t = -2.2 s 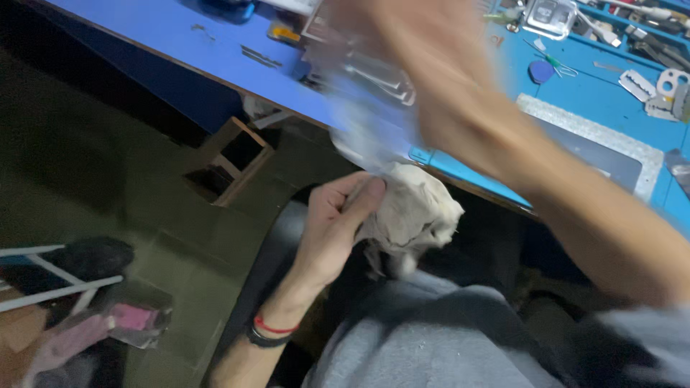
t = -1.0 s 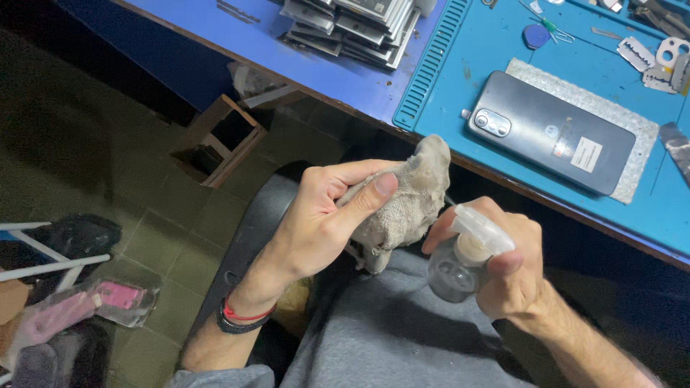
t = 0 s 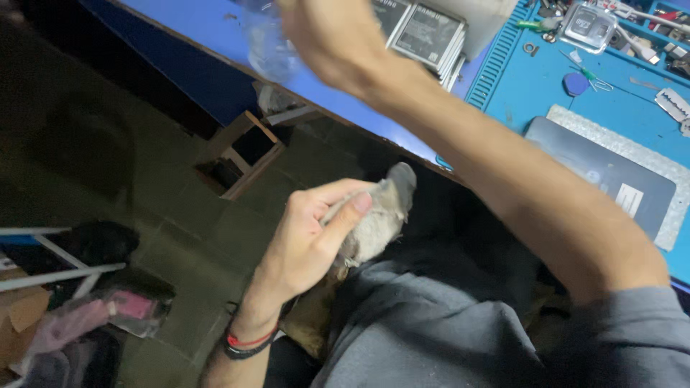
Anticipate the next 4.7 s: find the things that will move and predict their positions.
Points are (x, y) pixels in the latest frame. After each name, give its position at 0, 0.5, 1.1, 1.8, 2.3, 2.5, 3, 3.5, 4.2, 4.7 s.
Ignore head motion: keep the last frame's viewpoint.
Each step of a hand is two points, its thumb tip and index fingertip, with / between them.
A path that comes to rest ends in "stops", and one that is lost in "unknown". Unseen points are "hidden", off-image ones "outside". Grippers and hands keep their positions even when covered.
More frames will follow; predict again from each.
clear spray bottle: (270, 38) (252, 35) stops
grey-white cleaning rag: (375, 221) (391, 208) (642, 263) outside outside outside outside outside (689, 194) outside
dark Motorola smartphone: (602, 179) (602, 179) (602, 179) (602, 179) (602, 179) (597, 165) (592, 162) (592, 163) (593, 167) (597, 169)
left hand: (368, 199)/(388, 197) (377, 194)/(393, 192) (603, 278)/(593, 220) outside/(673, 270) outside (654, 215)/(668, 160) (658, 203)/(670, 159) (657, 202)/(669, 158) (656, 207)/(673, 158) (657, 213)/(680, 165)

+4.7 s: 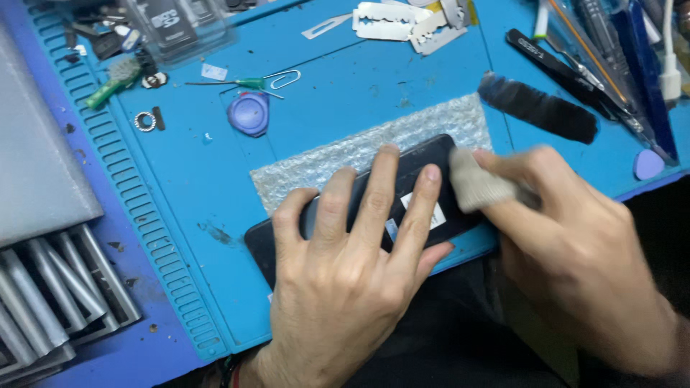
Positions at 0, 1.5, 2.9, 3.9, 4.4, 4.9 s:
grey-white cleaning rag: (485, 185) (576, 191) (493, 176) hidden hidden (444, 179)
dark Motorola smartphone: (363, 218) (388, 238) (358, 225) (354, 224) stops
left hand: (456, 233)/(429, 174) (480, 257)/(407, 212) (455, 234)/(448, 215) (434, 237)/(449, 198) (424, 237)/(446, 197) (430, 237)/(443, 202)
right hand: (506, 200)/(470, 186) (516, 228)/(579, 212) (517, 216)/(460, 162) unknown

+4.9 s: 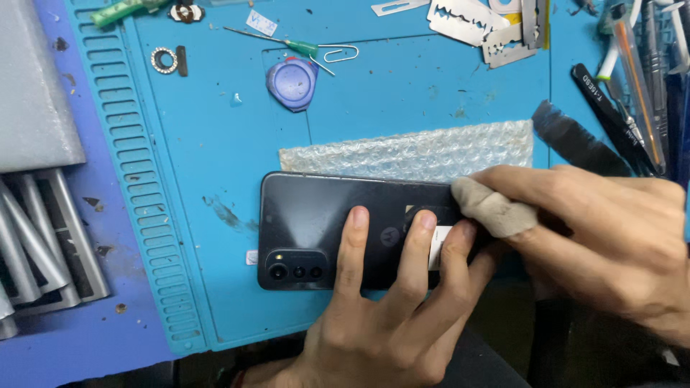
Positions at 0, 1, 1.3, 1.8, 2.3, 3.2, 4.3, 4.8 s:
grey-white cleaning rag: (496, 210) (537, 217) (524, 212) (541, 219) (543, 219) (507, 213) (515, 222) (505, 221)
left hand: (476, 270)/(495, 235) (482, 265)/(501, 236) (479, 276)/(501, 239) (481, 278)/(502, 242) (481, 277)/(505, 241) (483, 289)/(503, 240) (483, 290)/(503, 245) (487, 294)/(508, 248)
right hand: (522, 234)/(471, 195) (552, 251)/(502, 195) (540, 251)/(487, 193) (514, 234)/(477, 197) (551, 253)/(504, 197) (515, 243)/(496, 202) (547, 238)/(500, 195) (550, 255)/(493, 194)

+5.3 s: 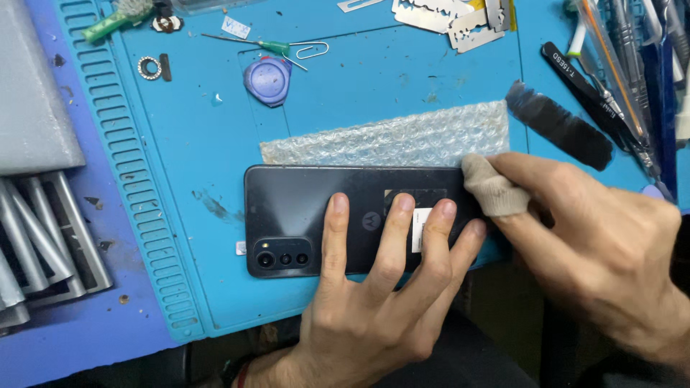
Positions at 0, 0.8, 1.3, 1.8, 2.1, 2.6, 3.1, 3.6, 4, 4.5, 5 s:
grey-white cleaning rag: (494, 190) (506, 220) (505, 212) (510, 211) (512, 203) (504, 190) (472, 186) (436, 193) (488, 195) (416, 192) (452, 191)
left hand: (458, 266)/(478, 221) (459, 273)/(476, 221) (457, 269)/(474, 221) (459, 267)/(475, 219) (459, 264)/(476, 217) (457, 253)/(474, 213) (457, 242)/(468, 209) (448, 241)/(452, 208) (439, 256)/(454, 222) (426, 280)/(433, 226) (428, 275)/(440, 229)
right hand: (506, 209)/(482, 180) (507, 226)/(489, 202) (510, 213)/(484, 200) (516, 208)/(488, 193) (526, 190)/(484, 172) (520, 200)/(471, 160) (460, 222)/(440, 166) (471, 225)/(448, 179) (506, 222)/(467, 178) (441, 205)/(411, 177) (463, 202)/(423, 171)

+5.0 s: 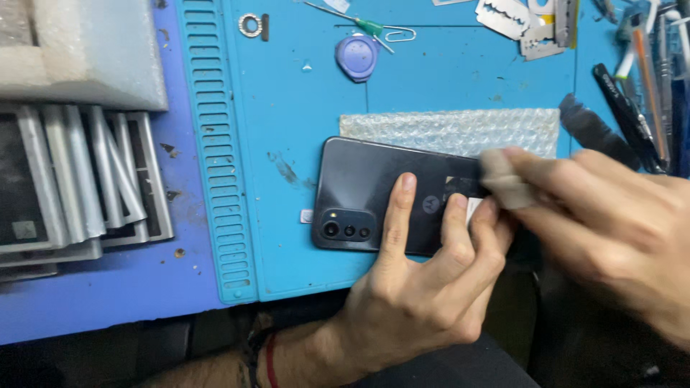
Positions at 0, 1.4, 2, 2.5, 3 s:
grey-white cleaning rag: (507, 181) (487, 181) (489, 180) (465, 174) (445, 168)
left hand: (489, 252)/(495, 214) (477, 248)/(489, 208) (473, 252)/(482, 214) (478, 255)/(493, 209) (483, 254)/(490, 210)
right hand: (516, 192)/(481, 161) (503, 198)/(458, 159) (492, 197)/(453, 155) (493, 192)/(443, 153) (465, 184)/(429, 148)

